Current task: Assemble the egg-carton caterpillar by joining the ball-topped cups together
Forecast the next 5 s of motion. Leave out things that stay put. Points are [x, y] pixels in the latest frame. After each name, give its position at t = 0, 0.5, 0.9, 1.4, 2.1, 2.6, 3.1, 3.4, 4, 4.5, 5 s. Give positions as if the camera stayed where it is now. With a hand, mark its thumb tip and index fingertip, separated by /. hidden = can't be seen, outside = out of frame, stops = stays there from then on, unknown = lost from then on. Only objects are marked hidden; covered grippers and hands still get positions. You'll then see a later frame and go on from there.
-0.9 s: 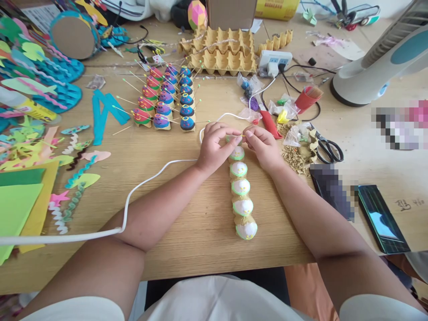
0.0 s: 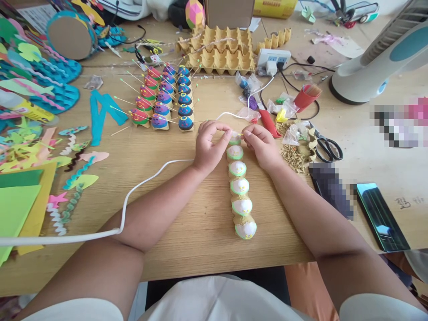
left hand: [230, 129]/[228, 133] [239, 135]/[232, 125] [237, 134]/[232, 127] [230, 126]/[229, 122] [236, 132]/[232, 126] [235, 129]/[230, 132] [235, 129]/[231, 133] [231, 125]/[229, 133] [240, 133]/[233, 134] stops

